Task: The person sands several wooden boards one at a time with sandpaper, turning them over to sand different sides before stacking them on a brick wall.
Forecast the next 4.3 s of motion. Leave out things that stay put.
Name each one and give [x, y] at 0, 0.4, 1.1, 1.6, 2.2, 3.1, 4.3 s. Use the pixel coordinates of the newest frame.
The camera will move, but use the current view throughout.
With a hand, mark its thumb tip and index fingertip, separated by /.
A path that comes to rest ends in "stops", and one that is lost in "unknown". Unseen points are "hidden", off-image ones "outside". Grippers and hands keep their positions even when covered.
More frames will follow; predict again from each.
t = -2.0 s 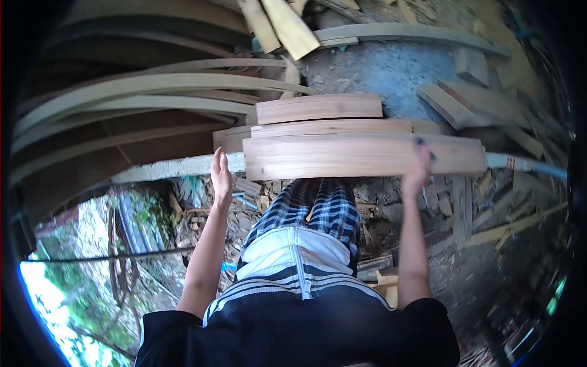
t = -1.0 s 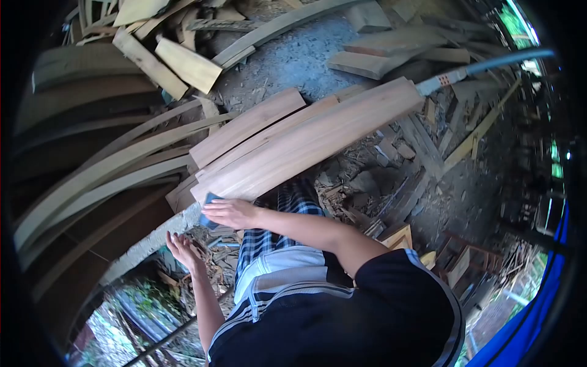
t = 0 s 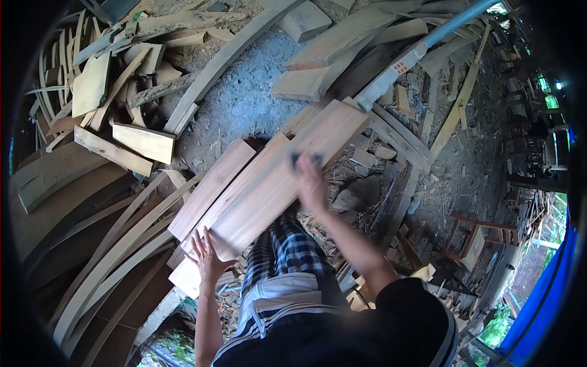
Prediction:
dark sandpaper piece: [305, 161] [358, 109] [293, 165] [294, 167] [288, 182] [292, 144] [273, 100]
long wooden board with small knots: [240, 184] [240, 184] [240, 184] [240, 184] [240, 184] [245, 206] [211, 191]
right hand: [304, 173]/[301, 164] [347, 124]/[347, 116] [300, 175]/[294, 165] [299, 177]/[291, 168] [294, 191]/[290, 174] [283, 137]/[285, 142] [258, 91]/[262, 89]

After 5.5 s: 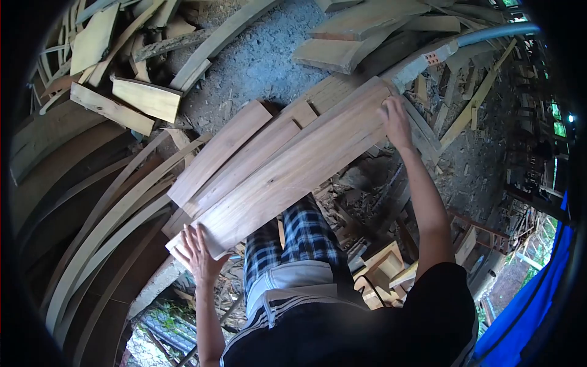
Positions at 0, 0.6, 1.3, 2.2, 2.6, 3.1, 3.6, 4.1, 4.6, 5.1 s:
dark sandpaper piece: hidden [270, 182] [390, 95] [330, 158] [310, 182] [327, 145] [356, 124] [345, 134] [216, 229] [186, 243]
long wooden board with small knots: [289, 172] [271, 184] [289, 162] [292, 158] [292, 157] [289, 167] [274, 170] [263, 189] [260, 194] [257, 194]
left hand: [227, 258]/[193, 226] [224, 271]/[187, 248] [232, 258]/[193, 228] [230, 258]/[192, 226] [231, 257]/[192, 226] [230, 256]/[192, 226] [196, 255]/[174, 254] [193, 262]/[180, 257] [188, 267]/[181, 258] [188, 268]/[181, 259]
right hand: [386, 103]/[391, 101] [274, 195]/[264, 183] [370, 107]/[368, 97] [336, 167]/[325, 160] [317, 189]/[312, 178] [323, 163]/[318, 149] [340, 139]/[342, 125] [330, 148]/[331, 132] [230, 238]/[216, 233] [197, 252]/[184, 248]

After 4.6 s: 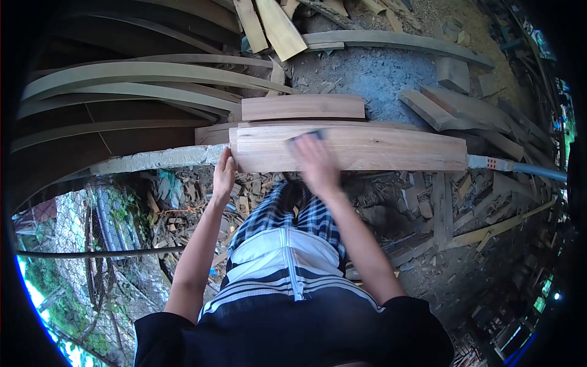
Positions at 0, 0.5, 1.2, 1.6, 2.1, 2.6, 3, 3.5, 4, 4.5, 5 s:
dark sandpaper piece: [305, 140] [262, 131] [250, 167] [412, 166] [433, 156] [456, 160] [408, 153] [446, 145] [445, 140] [382, 138] [337, 135]
long wooden board with small knots: [349, 150] [348, 147] [357, 149] [357, 148] [382, 151] [401, 151] [407, 148] [395, 148] [362, 152] [352, 151] [351, 148]
left hand: [230, 157]/[227, 147] [231, 158]/[229, 146] [222, 150]/[232, 151] [234, 148]/[229, 133] [320, 156]/[317, 118] [331, 176]/[326, 122] [328, 176]/[322, 121] [327, 176]/[320, 124] [329, 174]/[326, 122] [312, 160]/[305, 115] [239, 136]/[225, 129]
right hand: [309, 158]/[302, 144] [263, 148]/[256, 134] [253, 182]/[244, 173] [394, 164]/[400, 155] [417, 157]/[419, 147] [444, 162]/[447, 154] [407, 165]/[407, 151] [439, 155]/[443, 143] [434, 146]/[441, 137] [372, 146]/[377, 129] [335, 148]/[338, 124]

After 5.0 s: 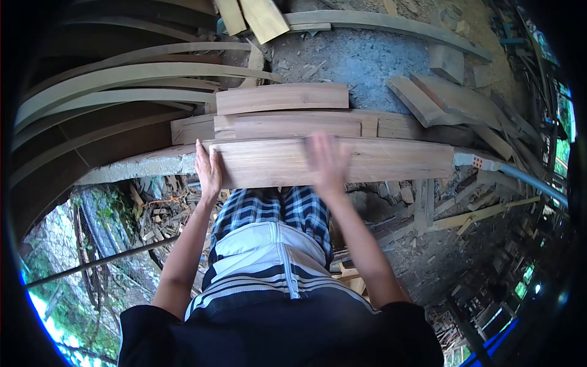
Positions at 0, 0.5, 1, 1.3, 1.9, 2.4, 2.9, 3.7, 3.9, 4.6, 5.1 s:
dark sandpaper piece: [316, 148] [420, 119] [376, 124] [361, 135] [385, 115] [452, 110] [433, 162] [313, 169] [422, 148] [381, 154] [406, 166]
long wooden board with small knots: [330, 161] [442, 161] stops
shorter pinkish wooden board: [297, 127] [297, 127] [297, 127] [298, 130] [309, 111] [340, 81] [337, 161] [353, 156] [348, 156] stops
left hand: [213, 151]/[198, 140] [189, 130]/[189, 127] [230, 133]/[224, 127] [237, 132]/[234, 129] [244, 114]/[244, 116] [244, 68]/[237, 59] [245, 174]/[230, 155] [271, 181]/[236, 144] stops
right hand: [314, 160]/[317, 137] [413, 123]/[416, 112] [369, 122]/[369, 124] [357, 129]/[357, 131] [380, 108]/[380, 110] [446, 101]/[443, 100] [433, 161]/[434, 149] [321, 173]/[315, 162] [409, 147]/[414, 136] [374, 163]/[381, 152] [399, 176]/[408, 165]

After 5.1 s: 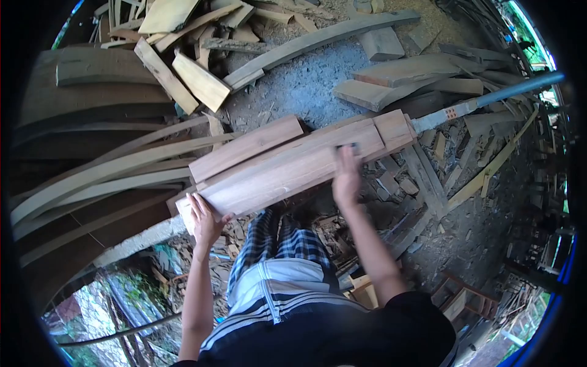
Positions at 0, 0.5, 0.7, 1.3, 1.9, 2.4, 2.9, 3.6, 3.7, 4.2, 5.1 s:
dark sandpaper piece: [346, 150] [308, 159] [257, 191] [219, 209] [289, 154] [356, 131] [296, 178] [355, 148] [374, 140] [287, 168] [381, 131]
left hand: [230, 215]/[194, 194] [232, 215]/[193, 195] [201, 213]/[181, 202] [193, 220]/[193, 205] [192, 217]/[194, 205] [191, 214]/[194, 205] [197, 208]/[194, 205] [193, 206]/[195, 204] [189, 206]/[195, 205] stops
right hand: [344, 164]/[346, 149] [308, 171]/[303, 156] [270, 197]/[253, 189] [230, 215]/[214, 208] [283, 166]/[284, 154] [338, 142]/[343, 129] [302, 191]/[293, 180] [346, 159]/[345, 145] [359, 148]/[362, 136] [295, 179]/[287, 168] [375, 135]/[381, 132]

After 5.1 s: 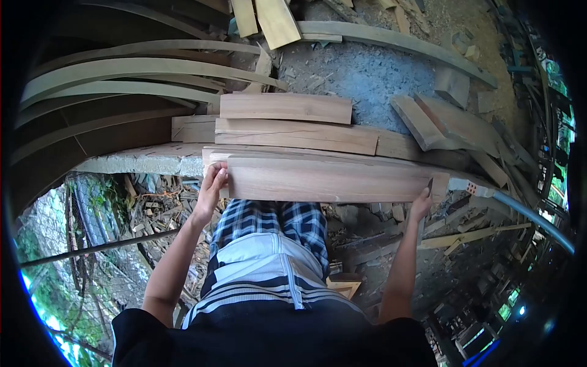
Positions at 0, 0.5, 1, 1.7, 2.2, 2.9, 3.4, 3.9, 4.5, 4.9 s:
dark sandpaper piece: [429, 186] [427, 186] [430, 191] [418, 194] [412, 195] [390, 131] [379, 153] [379, 156] [402, 137] [454, 154]
shorter pinkish wooden board: [330, 180] [326, 184] [338, 184] [348, 184] [335, 184] [322, 181] stops
wooden board with long crack: [298, 136] [298, 136] [298, 136] [298, 136] [298, 136] [298, 136] [292, 139] [297, 141] [308, 126] [323, 122]
left hand: [223, 170]/[228, 166] [227, 169]/[226, 164] [235, 165]/[225, 162] [244, 169]/[220, 169] [241, 174]/[223, 171] [218, 117]/[214, 107] [222, 125]/[218, 128] [212, 137]/[213, 136] [208, 112]/[208, 123] [189, 100]/[183, 114]
right hand: [424, 187]/[427, 185] [423, 184]/[431, 183] [431, 186]/[433, 187] [428, 185]/[425, 180] [423, 185]/[422, 183] [386, 129]/[386, 125] [378, 144]/[376, 145] [379, 146]/[381, 145] [396, 128]/[396, 130] [448, 138]/[448, 141]

